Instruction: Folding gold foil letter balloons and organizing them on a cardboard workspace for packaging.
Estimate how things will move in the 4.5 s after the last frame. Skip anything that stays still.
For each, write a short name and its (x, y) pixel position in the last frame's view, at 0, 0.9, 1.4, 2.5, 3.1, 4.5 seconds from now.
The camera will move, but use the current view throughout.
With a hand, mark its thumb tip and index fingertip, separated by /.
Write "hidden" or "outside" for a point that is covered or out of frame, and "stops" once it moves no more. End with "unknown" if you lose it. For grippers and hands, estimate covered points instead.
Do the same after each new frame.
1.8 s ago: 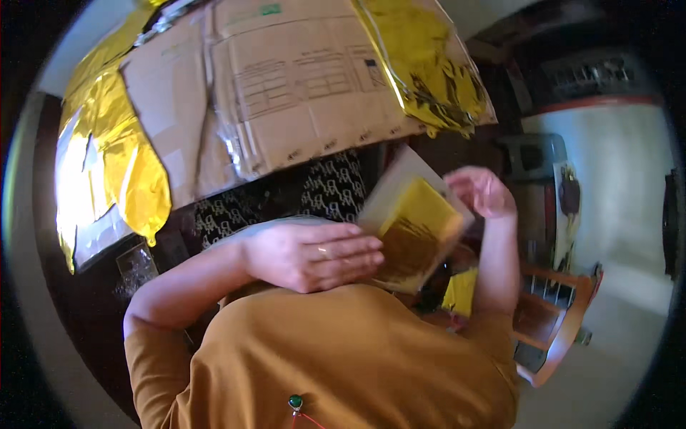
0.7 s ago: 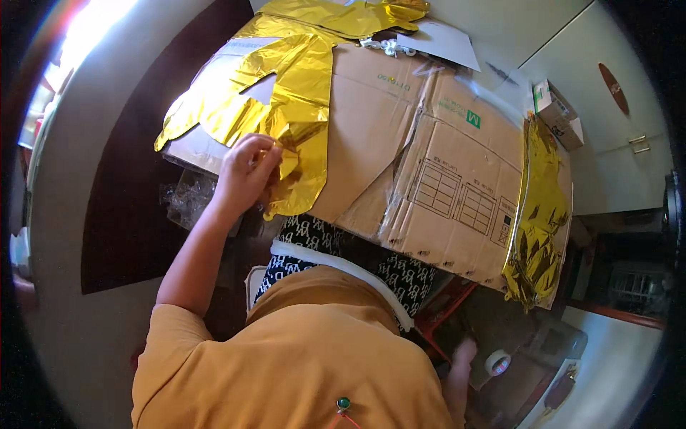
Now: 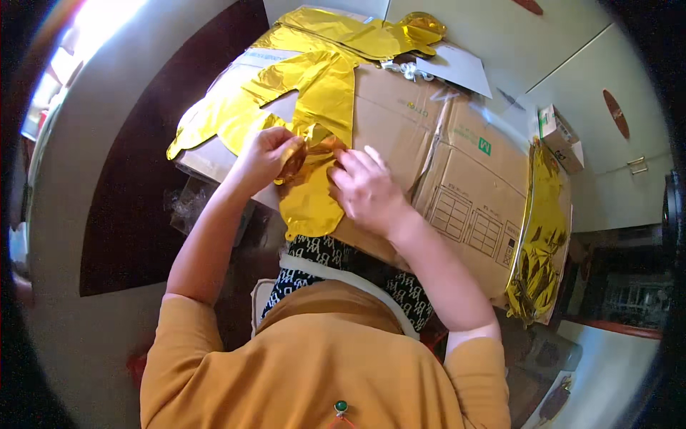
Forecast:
gold foil letter A balloon: (300, 123) (181, 89) (152, 77) (425, 185) (425, 197) (397, 144)
gold foil letter balloon: (541, 231) (541, 231) (541, 231) (541, 231) (541, 231) (521, 228)
left hand: (298, 138)/(297, 148) (111, 100)/(118, 93) (147, 87)/(150, 81) (435, 151)/(444, 126) (384, 198)/(379, 184) (514, 184)/(518, 175)
right hand: (333, 189)/(332, 171) (314, 146)/(332, 99) (340, 120)/(355, 95) (492, 251)/(495, 238) (503, 262)/(508, 246) (529, 182)/(532, 187)

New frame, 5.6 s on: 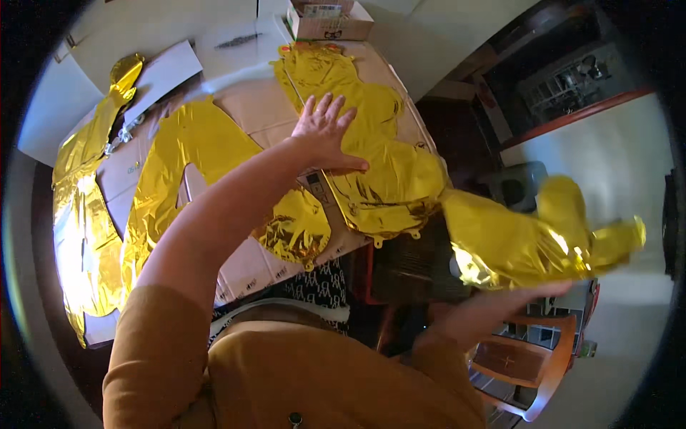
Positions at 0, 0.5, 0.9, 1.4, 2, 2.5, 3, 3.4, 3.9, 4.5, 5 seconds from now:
gold foil letter balloon: (525, 241) (391, 141) (199, 159) (217, 197) (215, 191) (242, 98) stops
gold foil letter balloon: (94, 129) (94, 129) (94, 129) (94, 129) (95, 137) (100, 131) (98, 133) (98, 133) (97, 132) (75, 117) hidden
left hand: (363, 166)/(351, 108) (316, 111)/(300, 79) (205, 212)/(204, 182) (203, 261)/(212, 262) (136, 103)/(135, 96) (134, 95)/(133, 97) (129, 105)/(132, 97) (134, 107)/(135, 105) (126, 95)/(121, 103) (46, 113)/(45, 113) unknown
right hand: (568, 258)/(569, 248) (439, 101)/(427, 93) (146, 60)/(159, 64) (182, 113)/(192, 109) (179, 129)/(189, 115) (144, 94)/(143, 88) (146, 96)/(143, 92) (146, 94)/(143, 88) (136, 103)/(141, 99) (125, 122)/(130, 103) (103, 108)/(107, 80)

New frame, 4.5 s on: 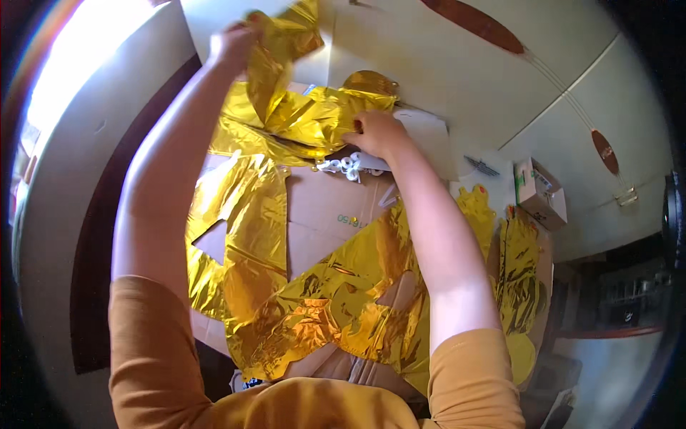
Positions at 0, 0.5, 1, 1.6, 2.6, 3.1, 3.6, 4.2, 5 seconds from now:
gold foil letter balloon: (279, 64) (123, 60) (377, 291) (623, 350) (418, 392) (424, 362) (426, 369) (431, 368) (429, 356)
right hand: (343, 139)/(356, 121) (349, 114)/(370, 87) (478, 206)/(466, 118) unknown

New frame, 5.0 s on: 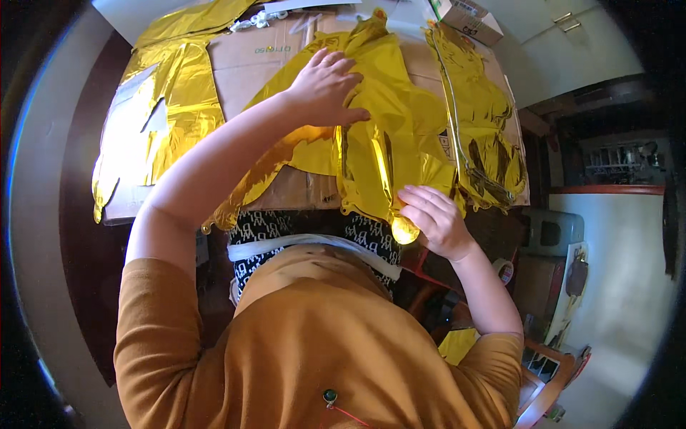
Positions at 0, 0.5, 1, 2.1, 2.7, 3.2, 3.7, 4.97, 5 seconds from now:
gold foil letter A balloon: (300, 145) (300, 145) (300, 145) (309, 140) (308, 158) (304, 167) (297, 185) stops
gold foil letter balloon: (388, 139) (390, 142) (391, 151) (392, 136) (398, 141) (387, 138) (388, 140) (375, 136) (377, 136)
left hand: (363, 110)/(360, 73) (356, 125)/(368, 85) (351, 124)/(364, 84) (304, 115)/(311, 80) (321, 122)/(324, 86) (320, 107)/(323, 73) (344, 150)/(355, 112) (344, 131)/(345, 96) (345, 131)/(346, 96)
right hand: (410, 215)/(407, 210) (406, 228)/(406, 217) (425, 220)/(413, 208) (430, 211)/(435, 203) (435, 200)/(446, 186) (415, 198)/(419, 192) (420, 195)/(432, 180) (402, 206)/(411, 196) (402, 205)/(411, 195)

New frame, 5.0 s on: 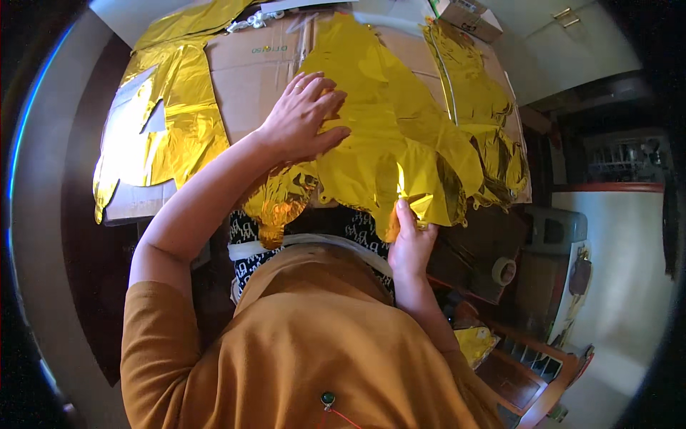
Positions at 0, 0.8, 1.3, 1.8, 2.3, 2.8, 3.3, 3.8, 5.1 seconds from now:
gold foil letter balloon: (375, 134) (374, 139) (380, 140) (360, 142) (356, 146) (355, 148) (377, 148) (386, 149) (368, 150)
left hand: (343, 130)/(344, 95) (348, 142)/(357, 106) (349, 155)/(360, 109) (331, 150)/(361, 109) (326, 141)/(360, 107) (318, 143)/(362, 107) (351, 156)/(361, 109) (357, 156)/(367, 113) (359, 176)/(388, 146)
right hand: (401, 203)/(411, 194) (399, 201)/(418, 188) (430, 196)/(434, 186) (350, 215)/(361, 182) (384, 189)/(386, 159) (369, 218)/(379, 159) (413, 200)/(420, 190) (423, 196)/(429, 186) (386, 208)/(389, 186)

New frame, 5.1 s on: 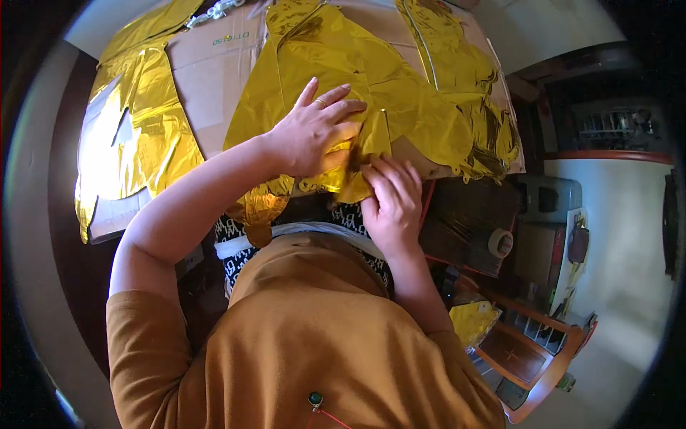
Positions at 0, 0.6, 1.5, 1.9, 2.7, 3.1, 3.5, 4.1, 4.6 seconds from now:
gold foil letter A balloon: (273, 107) (273, 107) (273, 107) (273, 107) (273, 107) (273, 107) (273, 107) (273, 107) (263, 138)
gold foil letter balloon: (343, 129) (342, 129) (342, 129) (341, 130) (341, 141) (342, 134) (339, 129) (333, 117) (328, 114)
left hand: (336, 157)/(365, 122) (313, 165)/(368, 112) (327, 150)/(365, 108) (364, 147)/(382, 125) (353, 141)/(375, 115) (355, 143)/(379, 121) (355, 143)/(376, 105) (327, 86)/(328, 53) (294, 58)/(286, 36)
right hand: (368, 188)/(369, 166) (376, 166)/(381, 131) (362, 179)/(372, 131) (364, 178)/(372, 133) (391, 183)/(382, 164) (395, 185)/(385, 169) stops

